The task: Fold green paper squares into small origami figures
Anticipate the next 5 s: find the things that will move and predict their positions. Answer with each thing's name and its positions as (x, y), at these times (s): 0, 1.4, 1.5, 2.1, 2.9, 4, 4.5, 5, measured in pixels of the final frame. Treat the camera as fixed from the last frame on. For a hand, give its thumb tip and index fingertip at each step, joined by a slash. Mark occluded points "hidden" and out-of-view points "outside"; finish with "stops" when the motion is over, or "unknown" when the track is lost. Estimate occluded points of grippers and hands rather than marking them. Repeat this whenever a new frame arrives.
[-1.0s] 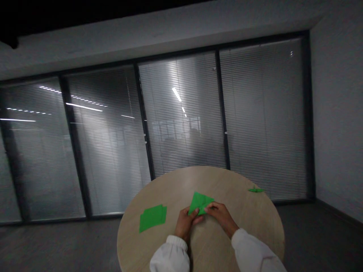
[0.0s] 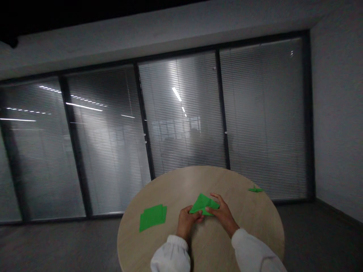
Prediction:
left hand: (204, 211)/(201, 210) (196, 203)/(196, 207) (195, 203)/(196, 207) (195, 203)/(196, 207) (194, 202)/(198, 204) (203, 207)/(203, 214) (204, 207)/(203, 213) (206, 209)/(206, 216)
right hand: (206, 208)/(210, 195) (204, 214)/(203, 211) (204, 214)/(203, 211) (204, 213)/(203, 212) (205, 213)/(204, 211) stops

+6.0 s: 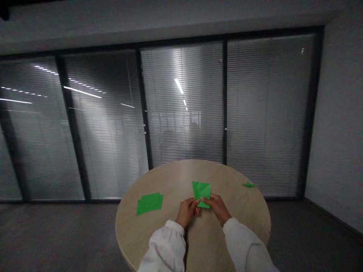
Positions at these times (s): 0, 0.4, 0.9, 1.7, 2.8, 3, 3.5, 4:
partly folded green origami paper: (202, 193) (198, 198) (197, 204) (194, 204) (195, 207) (195, 208) (196, 212) (196, 213)
left hand: (200, 199)/(199, 208) (195, 195)/(195, 197) unknown
right hand: (202, 197)/(200, 199) (198, 203)/(196, 203) (201, 196)/(200, 196) (201, 204)/(192, 198) unknown

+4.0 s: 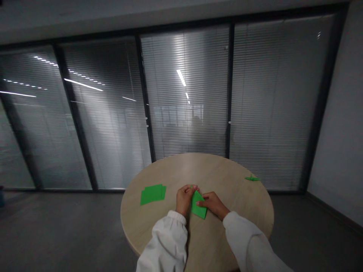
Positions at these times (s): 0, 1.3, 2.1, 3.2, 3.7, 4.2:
partly folded green origami paper: (199, 204) (199, 205) (198, 206) (195, 200) (196, 198) (201, 197)
left hand: (198, 186)/(197, 189) (201, 191)/(197, 195) (201, 193)/(197, 195) (194, 186)/(191, 191) (188, 183)/(188, 188) (196, 193)/(192, 181)
right hand: (196, 204)/(199, 206) (196, 205)/(199, 207) (198, 197)/(200, 206) (200, 195)/(204, 204) (202, 194)/(206, 201) unknown

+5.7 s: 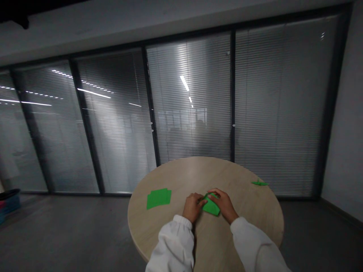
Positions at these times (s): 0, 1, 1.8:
partly folded green origami paper: (211, 206) (201, 190) (204, 192)
left hand: (206, 201)/(207, 201) (198, 192)/(198, 192) (206, 196)/(204, 190)

